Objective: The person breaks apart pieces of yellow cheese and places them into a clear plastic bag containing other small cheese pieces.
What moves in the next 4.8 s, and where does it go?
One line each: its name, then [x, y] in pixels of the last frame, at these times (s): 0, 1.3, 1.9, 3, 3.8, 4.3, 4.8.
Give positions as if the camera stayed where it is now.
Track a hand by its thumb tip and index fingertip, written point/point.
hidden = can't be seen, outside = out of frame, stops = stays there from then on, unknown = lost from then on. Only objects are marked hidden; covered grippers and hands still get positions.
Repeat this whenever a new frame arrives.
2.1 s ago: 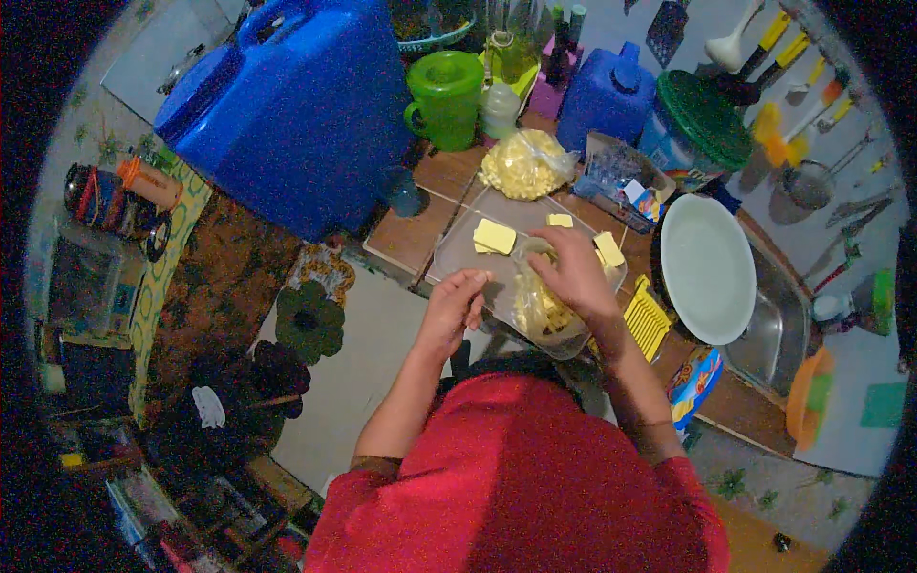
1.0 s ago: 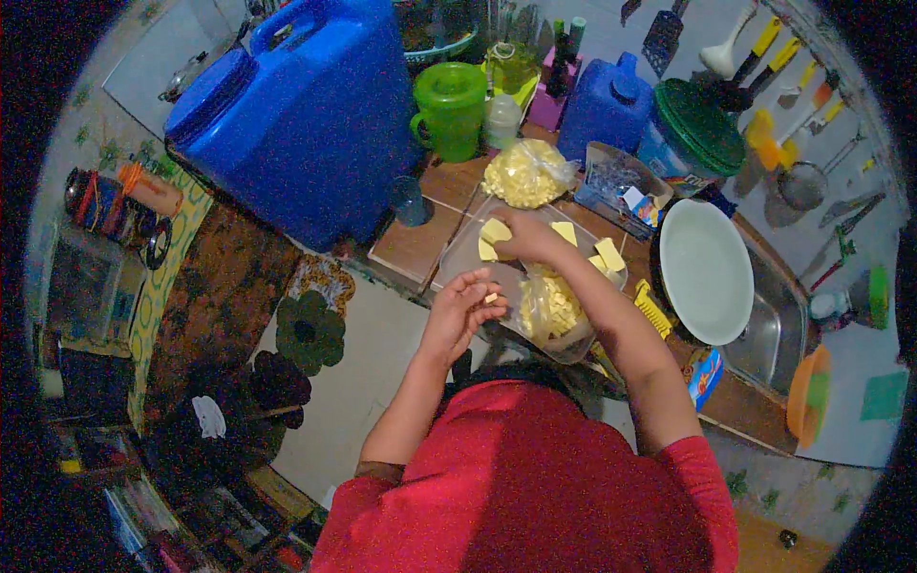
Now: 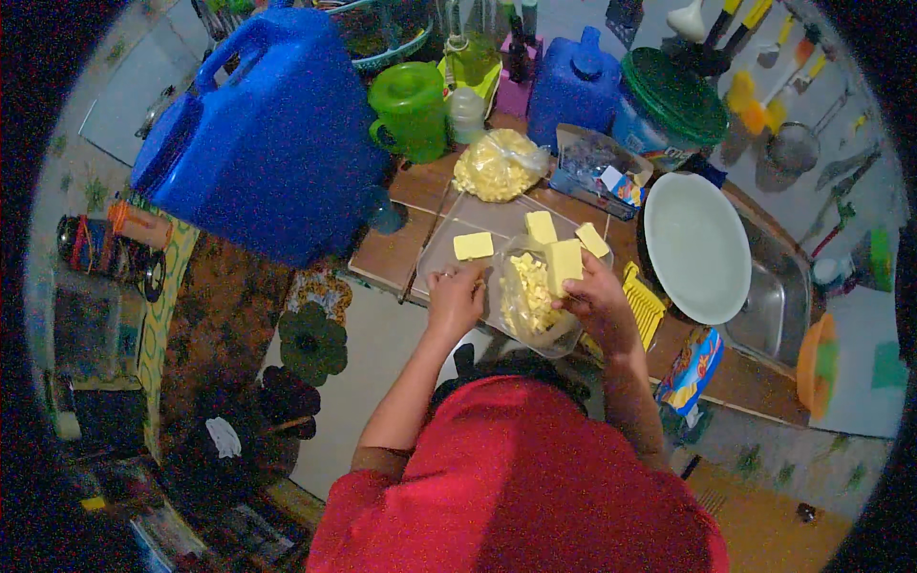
yellow cheese slab: [565, 266] [559, 272] [555, 274] [546, 284] [540, 286] [540, 285] [510, 227]
narrow yellow cheese strip: hidden hidden hidden hidden [528, 309] [518, 306] [467, 284]
left hand: [483, 284]/[487, 265] [543, 300]/[538, 259] [538, 299]/[536, 260] [529, 290]/[529, 257] [526, 282]/[527, 257] [518, 288]/[520, 263] [465, 274]/[461, 250]
right hand: [570, 279]/[561, 243] [557, 295]/[564, 245] [552, 301]/[565, 244] [551, 304]/[558, 248] [554, 302]/[552, 251] [553, 302]/[547, 254] [525, 239]/[519, 206]

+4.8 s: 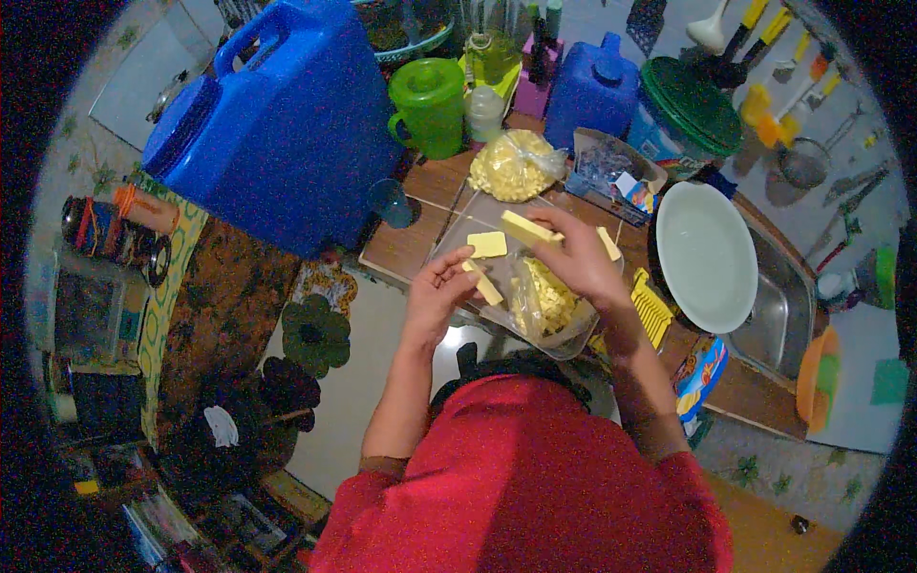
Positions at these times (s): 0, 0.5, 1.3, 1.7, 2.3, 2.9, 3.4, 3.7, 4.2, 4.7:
yellow cheese slab: [527, 228] [484, 234] stops
narrow yellow cheese strip: [481, 282] [463, 286] [552, 282] [566, 292] [570, 303] [571, 300] [572, 299] [589, 279] [585, 280] [581, 288]
left hand: [480, 272]/[476, 249] [457, 276]/[453, 254] [529, 289]/[528, 262] [542, 295]/[539, 286] [547, 307]/[551, 294] [547, 304]/[547, 296] [541, 295]/[546, 299] [537, 287]/[551, 293] [551, 296]/[555, 281] [553, 299]/[551, 302]
right hand: [541, 241]/[536, 207] [503, 237]/[496, 220] [552, 291]/[552, 269] [565, 302]/[564, 281] [564, 316]/[565, 294] [567, 311]/[565, 290] [566, 309]/[563, 291] [585, 283]/[584, 255] [568, 291]/[578, 255] [562, 303]/[586, 250]

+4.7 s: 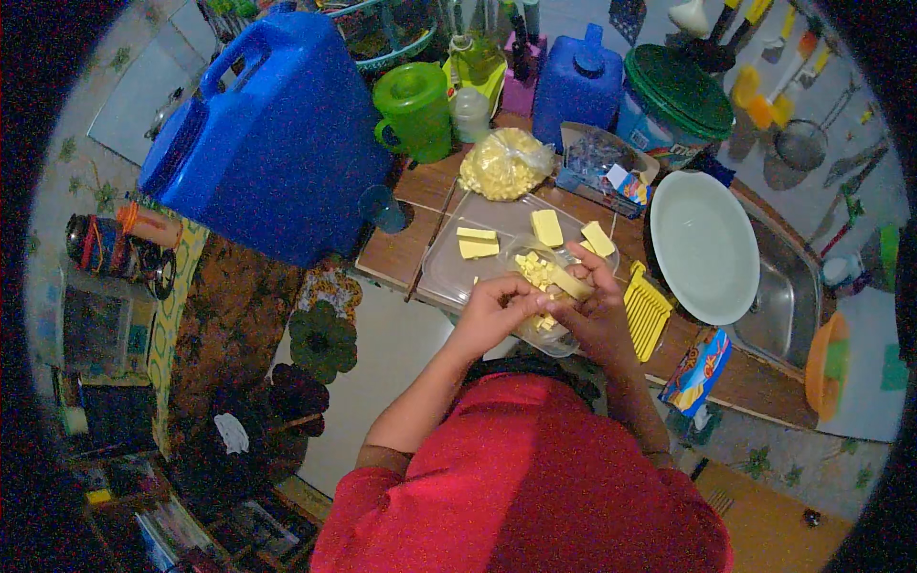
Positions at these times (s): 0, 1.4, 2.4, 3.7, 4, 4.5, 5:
narrow yellow cheese strip: [570, 284] [579, 290] [575, 283] [568, 282] [537, 275] [544, 275] [547, 287]
left hand: [542, 296]/[541, 299] [547, 301]/[552, 308] [501, 278]/[505, 285] [482, 278]/[471, 280] [494, 279]/[496, 279] [507, 286]/[512, 287] [518, 296]/[525, 299]
right hand: [551, 300]/[574, 245] [565, 308]/[579, 249] [564, 293]/[574, 249] [553, 290]/[561, 246] [520, 289]/[533, 239] [524, 285]/[539, 237] [537, 299]/[540, 248]

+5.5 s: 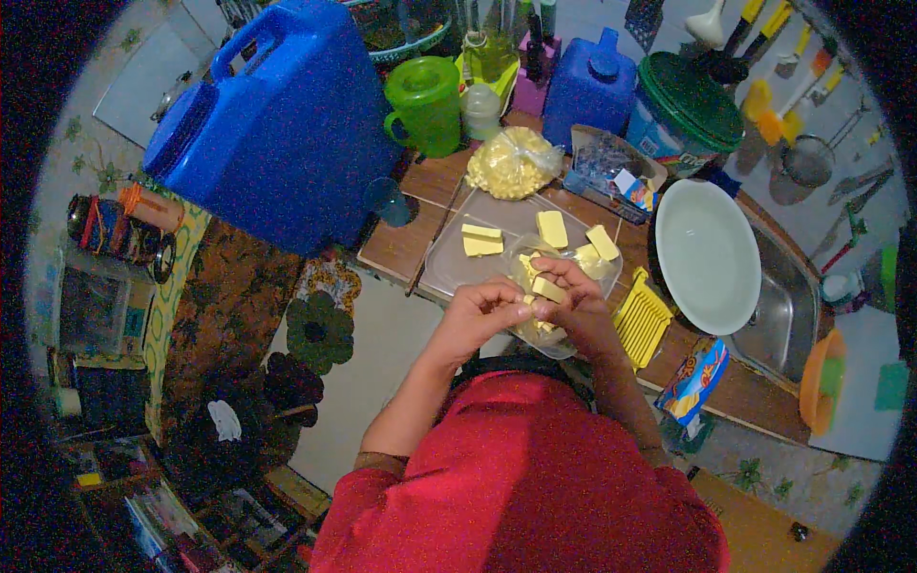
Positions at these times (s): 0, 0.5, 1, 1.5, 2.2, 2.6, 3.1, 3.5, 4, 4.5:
narrow yellow cheese strip: [549, 291] [552, 297] [559, 274] [568, 287] [564, 286] [572, 276] [568, 287] [572, 293] stops
left hand: [527, 307]/[526, 306] [535, 316]/[536, 312] [523, 290]/[525, 291] [545, 291]/[543, 295] [545, 281]/[552, 290] [528, 262]/[544, 276] [553, 291]/[544, 265] [557, 291]/[551, 264] [553, 281]/[544, 253] [561, 292]/[548, 258]
right hand: [540, 307]/[539, 260] [545, 311]/[541, 266] [565, 283]/[558, 254] [558, 304]/[558, 265] [547, 308]/[552, 270] [568, 283]/[571, 257] [567, 293]/[568, 271] [569, 298]/[569, 279] [582, 290]/[579, 276] [573, 290]/[571, 279]

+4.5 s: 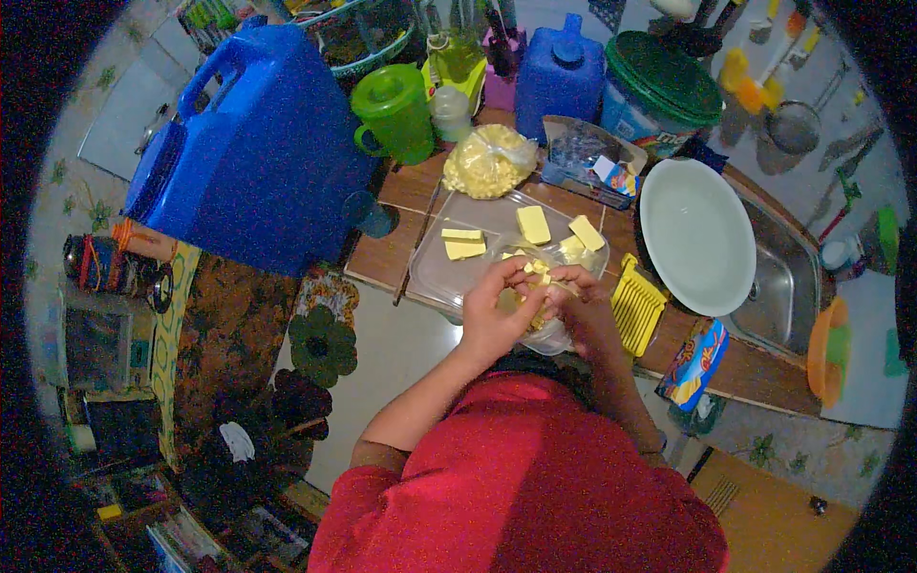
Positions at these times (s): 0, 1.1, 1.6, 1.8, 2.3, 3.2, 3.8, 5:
left hand: [542, 290]/[526, 256] [540, 286]/[526, 255] [538, 292]/[532, 276] [536, 294]/[534, 280] [538, 297]/[534, 290] [513, 278]/[517, 277] [530, 296]/[538, 299] [532, 296]/[542, 302]
right hand: [554, 286]/[553, 275] [555, 280]/[542, 271] [554, 289]/[547, 275] [553, 292]/[546, 276] [549, 292]/[542, 278] [552, 283]/[551, 274] [541, 310]/[541, 281] [547, 318]/[549, 283]

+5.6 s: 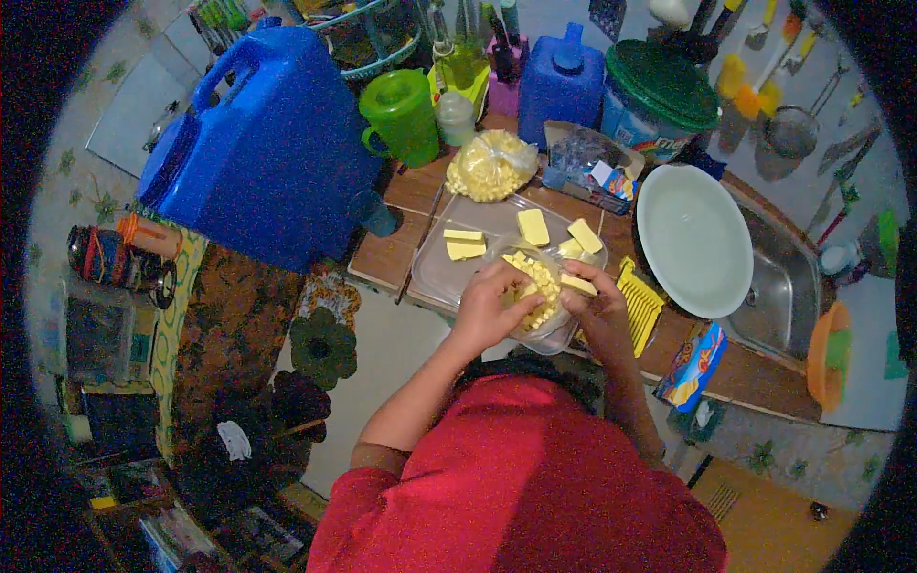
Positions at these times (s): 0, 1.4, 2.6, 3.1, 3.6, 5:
narrow yellow cheese strip: [577, 285] [564, 280] [552, 295] [560, 287] [551, 296] [553, 293]
left hand: [538, 295]/[526, 281] [513, 289]/[509, 267] [529, 292]/[530, 284] [515, 275]/[524, 279] [527, 291]/[532, 281] [532, 295]/[534, 290]
right hand: [565, 293]/[569, 261] [560, 283]/[557, 263] [545, 302]/[544, 283] [551, 293]/[551, 273] [538, 306]/[542, 285] [548, 293]/[544, 281]

